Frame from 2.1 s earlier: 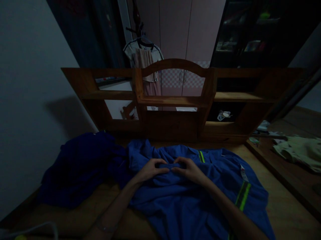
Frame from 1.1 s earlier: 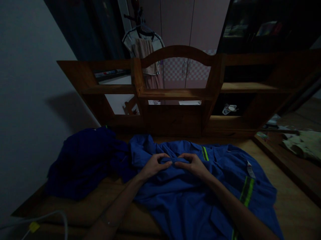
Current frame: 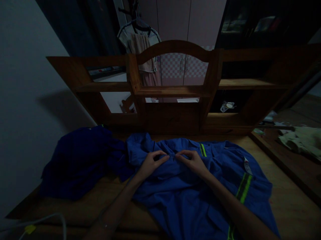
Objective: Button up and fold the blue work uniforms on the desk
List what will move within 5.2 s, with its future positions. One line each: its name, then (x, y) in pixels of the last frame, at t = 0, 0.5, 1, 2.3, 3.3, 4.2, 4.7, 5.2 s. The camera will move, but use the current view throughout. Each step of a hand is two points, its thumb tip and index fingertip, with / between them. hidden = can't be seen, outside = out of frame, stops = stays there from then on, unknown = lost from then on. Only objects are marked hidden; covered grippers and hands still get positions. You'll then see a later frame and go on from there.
left hand: (169, 157)/(169, 158) (168, 161)/(162, 158) (166, 155)/(166, 152) (172, 167)/(170, 163) (173, 166)/(172, 163) (167, 167)/(171, 164) (157, 151)/(161, 145) (174, 173)/(173, 164)
right hand: (177, 156)/(175, 158) (186, 157)/(186, 159) (196, 158)/(195, 156) (174, 166)/(173, 162) (176, 170)/(175, 164) (178, 161)/(178, 158) (251, 224)/(244, 199) (235, 209)/(247, 177)

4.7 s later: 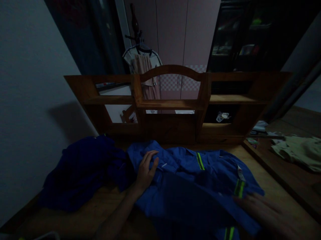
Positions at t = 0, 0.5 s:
left hand: (157, 159)/(160, 153) (172, 181)/(171, 172)
right hand: (235, 216)/(228, 195) (229, 215)/(237, 182)

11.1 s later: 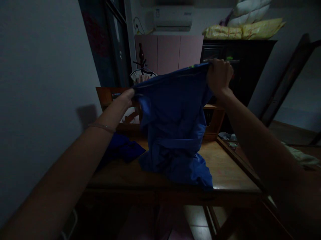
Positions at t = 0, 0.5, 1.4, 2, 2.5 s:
blue work shirt with neon stripes: (175, 127) (173, 83) (164, 163) (157, 162) (169, 151)
left hand: (136, 86)/(139, 88) (143, 30)/outside (148, 143)/(146, 138) (194, 159)/(194, 153) (171, 117)/(168, 120)
right hand: (214, 62)/(219, 62) (236, 46)/(259, 13) unknown

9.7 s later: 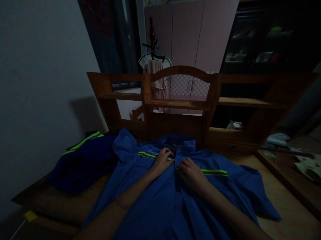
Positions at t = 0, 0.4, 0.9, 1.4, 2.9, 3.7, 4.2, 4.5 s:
left hand: (175, 160)/(175, 157) (175, 160)/(175, 158) (176, 160)/(175, 159) (175, 162)/(177, 161) (178, 164)/(178, 162) (178, 166)/(177, 160) (178, 166)/(178, 162) (177, 165)/(178, 162)
right hand: (180, 171)/(178, 169) (181, 172)/(178, 170) (184, 161)/(180, 158) (181, 163)/(180, 162) (181, 162)/(182, 163) stops

